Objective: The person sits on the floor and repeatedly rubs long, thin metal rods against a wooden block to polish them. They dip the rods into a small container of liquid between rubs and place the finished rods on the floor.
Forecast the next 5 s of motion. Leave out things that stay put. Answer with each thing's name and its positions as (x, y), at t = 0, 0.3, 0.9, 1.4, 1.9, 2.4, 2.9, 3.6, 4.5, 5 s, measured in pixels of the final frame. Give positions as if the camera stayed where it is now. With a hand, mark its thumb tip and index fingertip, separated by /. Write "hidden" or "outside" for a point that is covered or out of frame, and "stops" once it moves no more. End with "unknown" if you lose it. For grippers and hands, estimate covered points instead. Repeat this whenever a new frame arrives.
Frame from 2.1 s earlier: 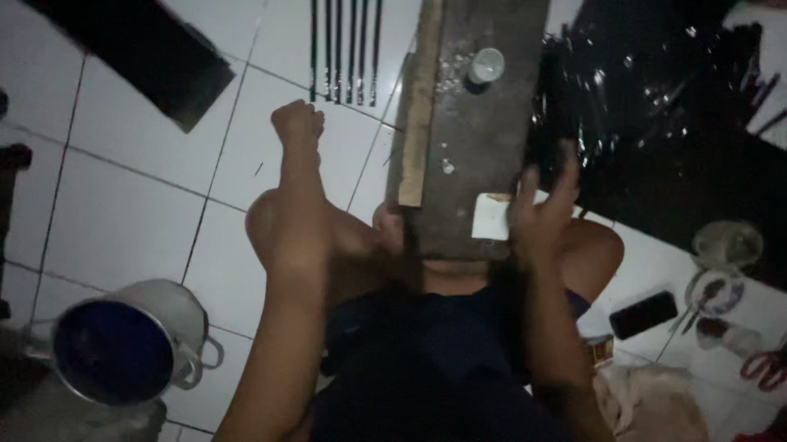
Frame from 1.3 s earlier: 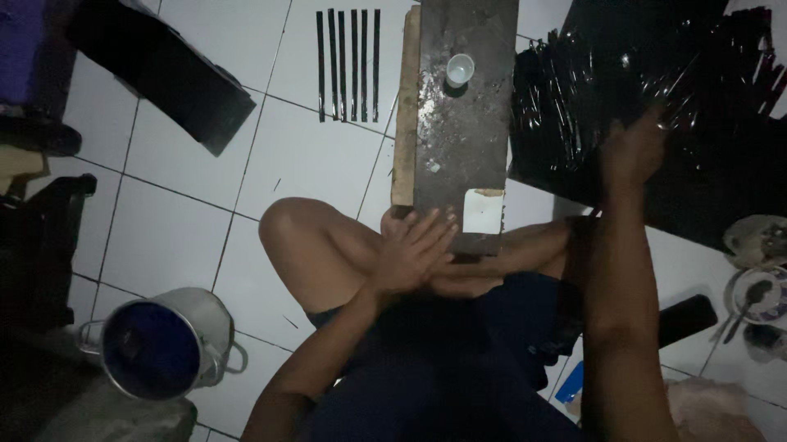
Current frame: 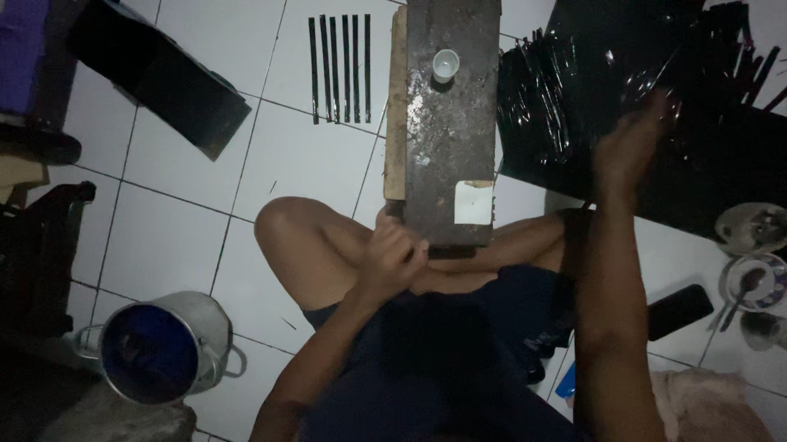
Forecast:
thin glossy black strip: hidden hidden (447, 213) (437, 176) (432, 174) (448, 168) (433, 171) stops
left hand: (424, 243)/(415, 249) (430, 243)/(423, 249) (418, 219)/(419, 214) (405, 240)/(411, 225) (395, 251)/(400, 239) (406, 238)/(412, 227) (395, 245)/(402, 240) (397, 241)/(408, 248) (394, 239)/(406, 249) (397, 246)/(406, 242)
right hand: (624, 125)/(658, 94) (626, 127)/(662, 100) (508, 194)/(497, 161) (469, 110)/(480, 65) (490, 106)/(506, 66) (512, 77)/(538, 33) (468, 93)/(461, 72) (454, 83)/(461, 77) (464, 112)/(470, 131) (450, 157)/(445, 153)

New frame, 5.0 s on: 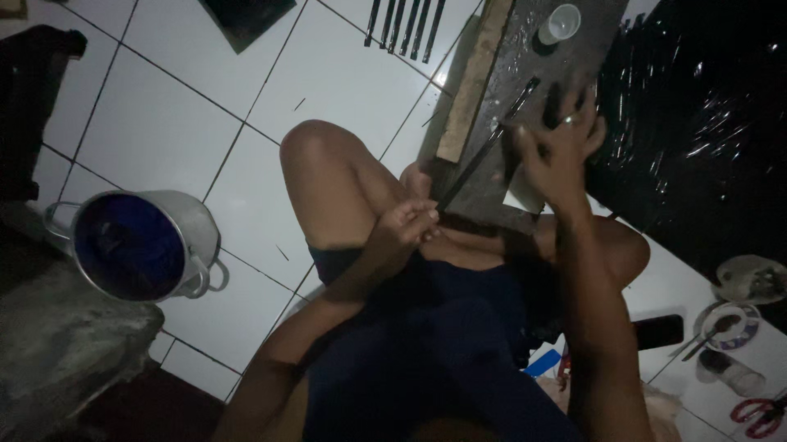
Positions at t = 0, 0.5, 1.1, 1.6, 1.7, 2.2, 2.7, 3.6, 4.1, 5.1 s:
thin glossy black strip: (489, 142) (491, 140) (489, 138) (493, 136) (492, 135) (487, 135) (489, 136) (449, 121) outside outside
left hand: (433, 214)/(439, 211) (429, 216)/(438, 206) (428, 211)/(432, 205) (430, 210)/(434, 203) (430, 209)/(434, 203) (430, 210)/(433, 200) (429, 207)/(432, 200) (384, 175)/(390, 166) outside (350, 51)/(337, 53)
right hand: (518, 133)/(512, 126) (465, 205)/(458, 192) (454, 219)/(450, 206) (452, 220)/(447, 207) (450, 221)/(443, 204) (447, 230)/(440, 214) (504, 154)/(501, 137) (526, 120)/(529, 101) (511, 143)/(536, 111) (509, 142)/(541, 117)

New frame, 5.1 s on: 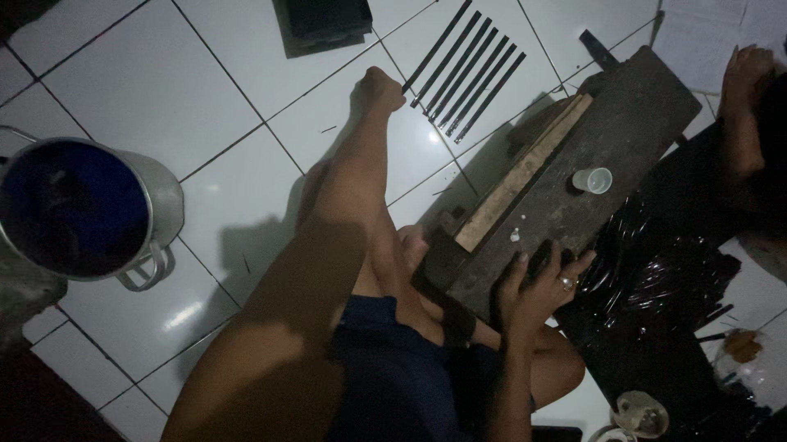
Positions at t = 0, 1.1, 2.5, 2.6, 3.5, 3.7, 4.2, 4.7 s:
thin glossy black strip: (437, 47) (508, 75) stops
thin glossy black strip: hidden hidden (538, 328) (533, 304) (521, 253) (524, 254) (531, 252) (542, 245)
left hand: (399, 96)/(385, 90) (446, 106)/(450, 111) (503, 327)/(502, 311) (493, 304)/(492, 292) (459, 277)/(460, 276) (457, 279)/(460, 278) (461, 276)/(464, 281) (462, 274)/(463, 275)
right hand: (526, 255)/(558, 242) (655, 287)/(697, 294) (573, 340)/(584, 293) (595, 314)/(608, 275) (601, 204)/(614, 188) (594, 194)/(606, 182) (655, 208)/(644, 204) (636, 241)/(614, 225)

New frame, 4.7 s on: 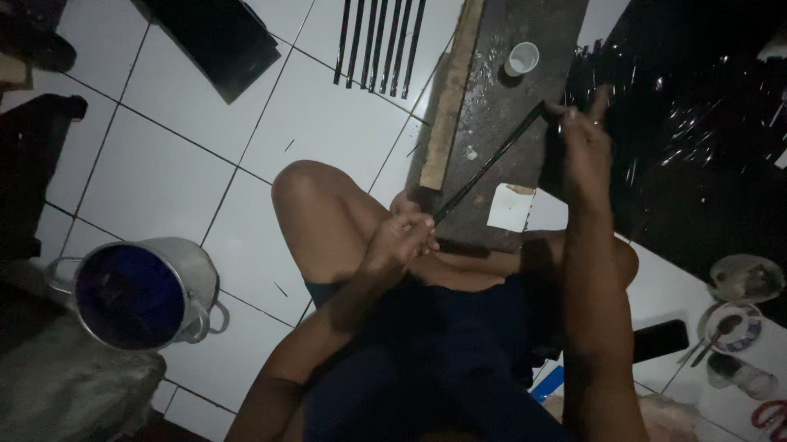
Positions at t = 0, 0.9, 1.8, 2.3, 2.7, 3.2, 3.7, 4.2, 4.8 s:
thin glossy black strip: (489, 163) (493, 163) (490, 166) (491, 165) (492, 163) (488, 161) (485, 165) (324, 55) (316, 25)
left hand: (429, 223)/(436, 225) (428, 223)/(435, 229) (424, 228)/(434, 233) (423, 225)/(438, 231) (421, 223)/(437, 228) (427, 222)/(434, 223) (422, 224)/(429, 231) (290, 96)/(302, 92) (314, 85)/(319, 87)
right hand: (573, 114)/(552, 111) (505, 179)/(499, 169) (458, 230)/(450, 209) (452, 234)/(444, 218) (445, 237)/(440, 220) (489, 186)/(485, 169) (547, 129)/(547, 115) (497, 180)/(499, 155) (489, 178)/(502, 153)

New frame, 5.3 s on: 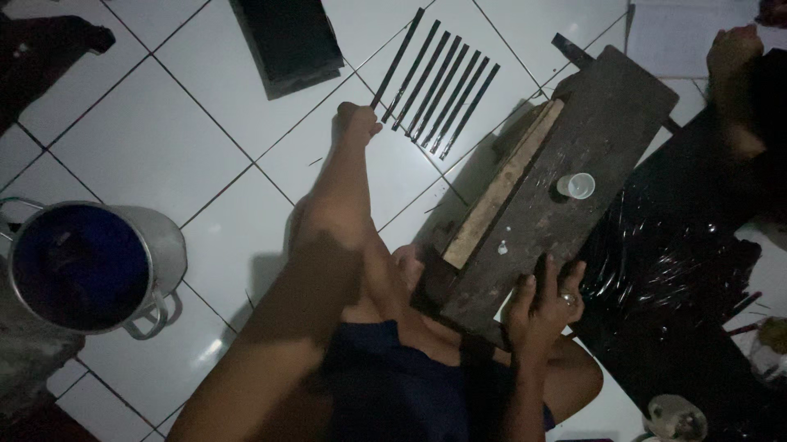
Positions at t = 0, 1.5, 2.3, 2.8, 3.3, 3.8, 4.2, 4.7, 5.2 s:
thin glossy black strip: (397, 59) (416, 71) stops
thin glossy black strip: hidden hidden (543, 287) (535, 272) (514, 263) (526, 265) (532, 259) stops
left hand: (370, 114)/(371, 116) (442, 207)/(443, 203) (511, 270)/(507, 265) (466, 294)/(466, 289) (461, 294)/(455, 296) (462, 298)/(463, 305) (463, 298)/(462, 299) stops
right hand: (532, 278)/(552, 258) (664, 289)/(700, 281) (606, 320)/(638, 282) (606, 252)/(650, 220) (595, 218)/(611, 197) (607, 202)/(621, 186) (726, 237)/(686, 226) (610, 238)/(595, 245) (565, 263)/(557, 255)

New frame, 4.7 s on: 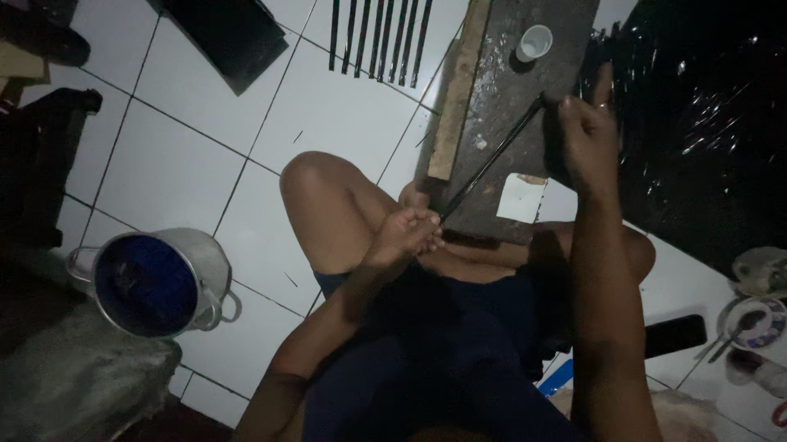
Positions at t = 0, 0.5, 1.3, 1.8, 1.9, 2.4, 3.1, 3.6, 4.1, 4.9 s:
left hand: (434, 220)/(438, 221) (435, 218)/(441, 219) (434, 219)/(447, 220) (435, 219)/(446, 221) (436, 219)/(446, 220) (435, 220)/(444, 221) (430, 219)/(437, 221) (433, 217)/(439, 221) (430, 220)/(439, 219) outside/(312, 1)
right hand: (567, 106)/(558, 121) (523, 149)/(518, 145) (458, 230)/(450, 213) (468, 222)/(461, 203) (480, 207)/(477, 187) (490, 188)/(485, 170) (545, 126)/(541, 107) (560, 107)/(555, 90) (477, 204)/(471, 181) (491, 190)/(507, 158)

